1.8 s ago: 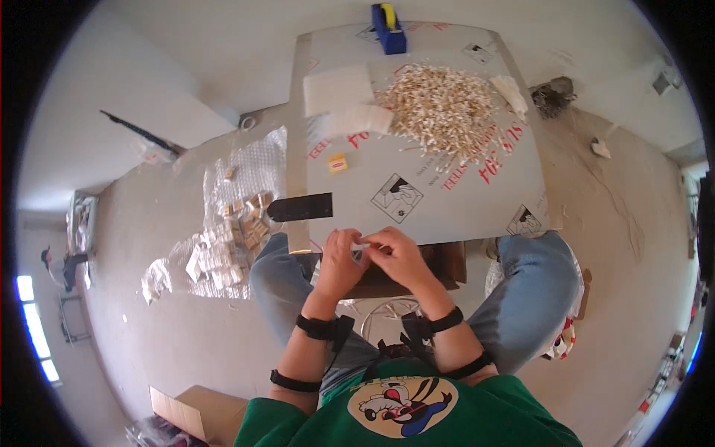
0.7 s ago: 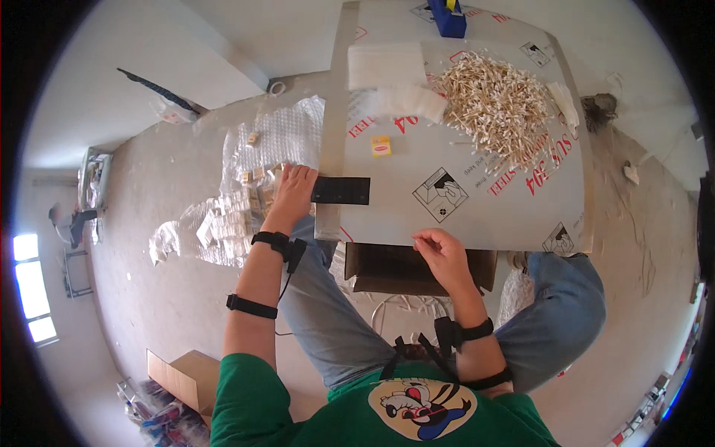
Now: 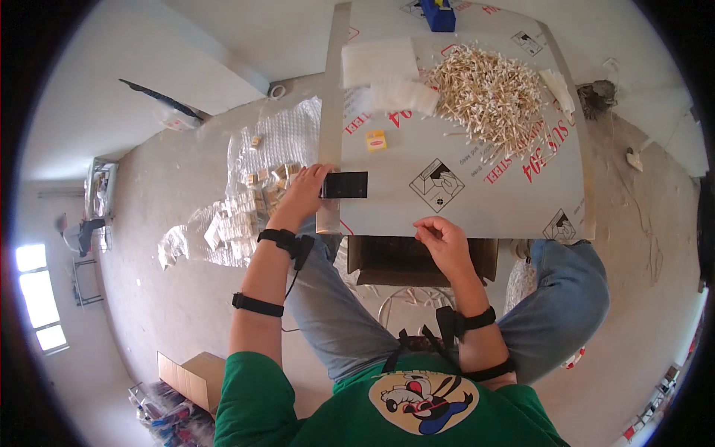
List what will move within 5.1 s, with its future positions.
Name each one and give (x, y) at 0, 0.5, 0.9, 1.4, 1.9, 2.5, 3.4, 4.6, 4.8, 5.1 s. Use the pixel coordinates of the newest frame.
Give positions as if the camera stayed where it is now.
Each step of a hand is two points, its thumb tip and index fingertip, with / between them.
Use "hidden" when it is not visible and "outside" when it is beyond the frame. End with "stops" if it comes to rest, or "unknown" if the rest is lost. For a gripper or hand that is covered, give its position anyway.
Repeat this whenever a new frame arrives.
left hand: (322, 198)/(330, 166) (334, 198)/(337, 168) (406, 198)/(397, 173) (400, 195)/(392, 173) (399, 199)/(391, 178) (398, 194)/(392, 175) (405, 197)/(401, 195) (399, 210)/(398, 208) (409, 213)/(409, 211) (412, 211)/(411, 192)
right hand: (419, 229)/(417, 225) (421, 226)/(418, 223) (438, 221)/(435, 221) (476, 164)/(488, 148) (464, 145)/(460, 133) (425, 191)/(419, 178) (448, 208)/(452, 207) (442, 204)/(443, 201) (443, 202)/(445, 200) (451, 199)/(452, 195)

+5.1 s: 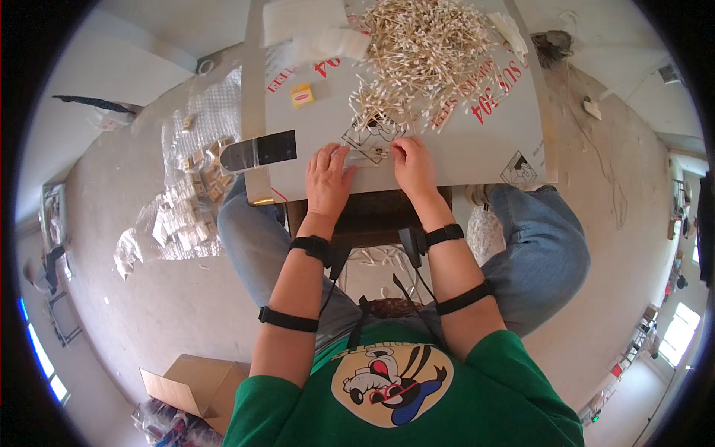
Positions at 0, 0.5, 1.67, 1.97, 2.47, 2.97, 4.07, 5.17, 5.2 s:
left hand: (350, 167)/(346, 147) (365, 169)/(368, 149) (346, 132)/(345, 125) (323, 153)/(321, 144) (332, 146)/(332, 144) (334, 145)/(336, 142) (336, 156)/(342, 152) (333, 148)/(335, 131) (332, 148)/(335, 131)
right hand: (393, 148)/(394, 145) (397, 142)/(402, 136) (386, 136)/(386, 136) (399, 145)/(398, 142) (391, 145)/(390, 144) (384, 150)/(383, 148) (388, 142)/(386, 139) (379, 157)/(381, 149) (378, 161)/(380, 151)

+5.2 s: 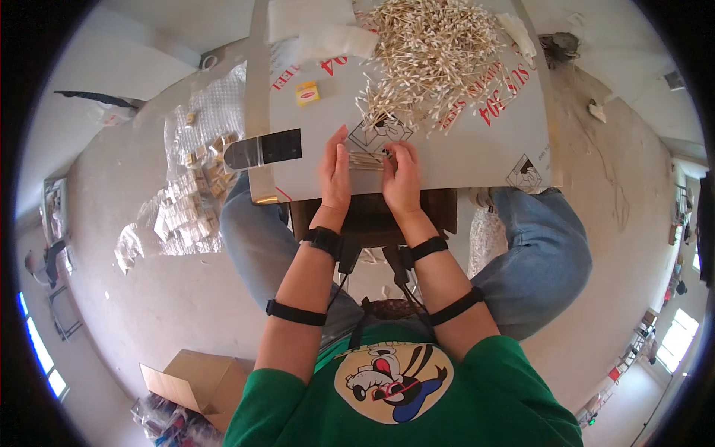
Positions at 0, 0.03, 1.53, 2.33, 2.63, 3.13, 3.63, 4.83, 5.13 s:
left hand: (341, 148)/(344, 131) (340, 147)/(343, 130) (369, 177)/(365, 146) (327, 146)/(328, 125) (318, 153)/(308, 131) (317, 138)/(309, 120) (315, 151)/(309, 132) (344, 146)/(335, 129) (344, 146)/(337, 128)
right hand: (387, 158)/(389, 149) (386, 161)/(388, 151) (399, 166)/(400, 150) (375, 152)/(375, 138) (380, 149)/(381, 144) (377, 145)/(379, 139) (367, 154)/(366, 156) (385, 117)/(386, 111) (374, 136)/(375, 135)

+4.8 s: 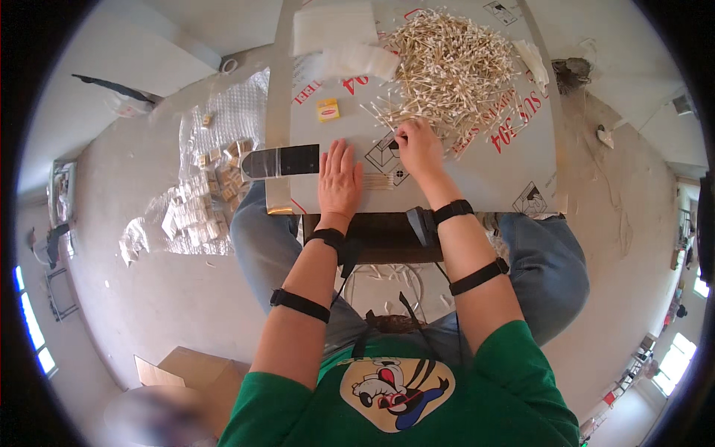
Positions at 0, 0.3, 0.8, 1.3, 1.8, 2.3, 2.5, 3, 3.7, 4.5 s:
left hand: (356, 164)/(349, 147) (356, 164)/(351, 146) (364, 170)/(362, 151) (367, 176)/(367, 151) (352, 161)/(343, 137) (336, 154)/(338, 142) (350, 159)/(347, 140) (355, 161)/(353, 143) (352, 159)/(352, 142) unknown
right hand: (397, 137)/(399, 131) (386, 155)/(387, 155) (398, 170)/(401, 165) (397, 159)/(397, 158) (394, 163)/(391, 160) (416, 156)/(417, 149) (422, 156)/(424, 154) (432, 150)/(438, 149) (395, 157)/(393, 153) (434, 154)/(435, 153)

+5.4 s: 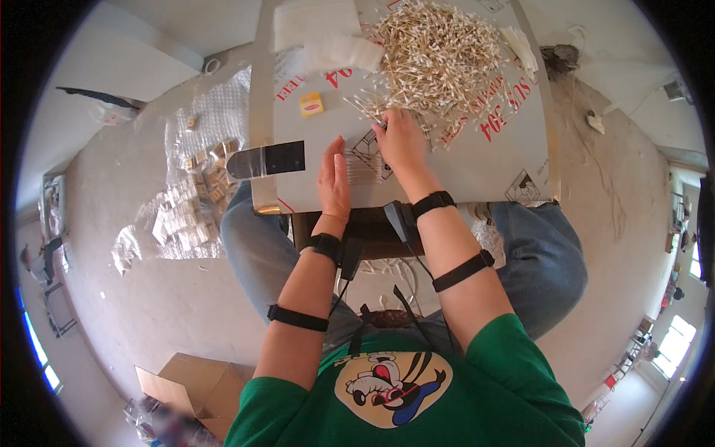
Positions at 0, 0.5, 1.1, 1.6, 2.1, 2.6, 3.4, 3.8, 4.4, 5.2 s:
left hand: (337, 153)/(339, 140) (336, 153)/(339, 138) (350, 159)/(346, 139) (347, 163)/(346, 145) (344, 162)/(341, 140) (369, 166)/(365, 139) (367, 164)/(363, 139) unknown
right hand: (378, 124)/(386, 122) (381, 148)/(383, 146) (394, 125)/(396, 119) (397, 130)/(400, 130) (379, 147)/(377, 143) (402, 177)/(395, 171) (393, 179)/(387, 176) (394, 179)/(385, 174) (390, 176)/(381, 168) (393, 180)/(388, 181)

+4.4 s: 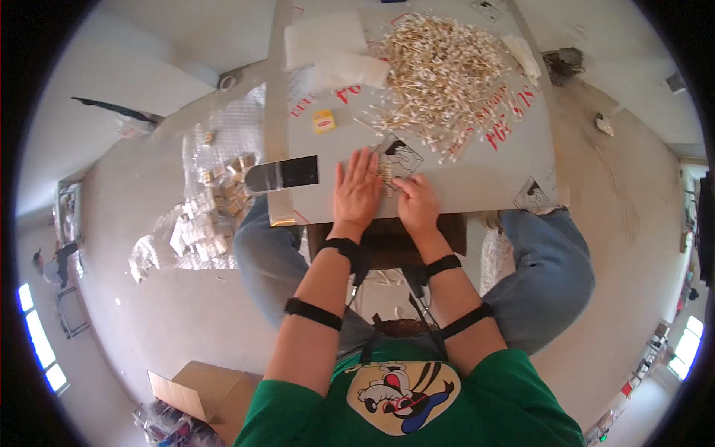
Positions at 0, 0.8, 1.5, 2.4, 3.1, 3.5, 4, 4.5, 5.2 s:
small bunch of cotton swabs: (381, 177) (385, 180) (386, 182) (385, 182) (386, 182) (386, 183) (389, 179) (403, 172) (402, 174)
right hand: (405, 190)/(396, 182) (408, 193)/(403, 195) (407, 194)/(402, 192) (407, 187)/(399, 182) (406, 186)/(399, 179) (407, 186)/(399, 178) (409, 178)/(401, 164) (416, 145)/(414, 135) (404, 155)/(403, 152)

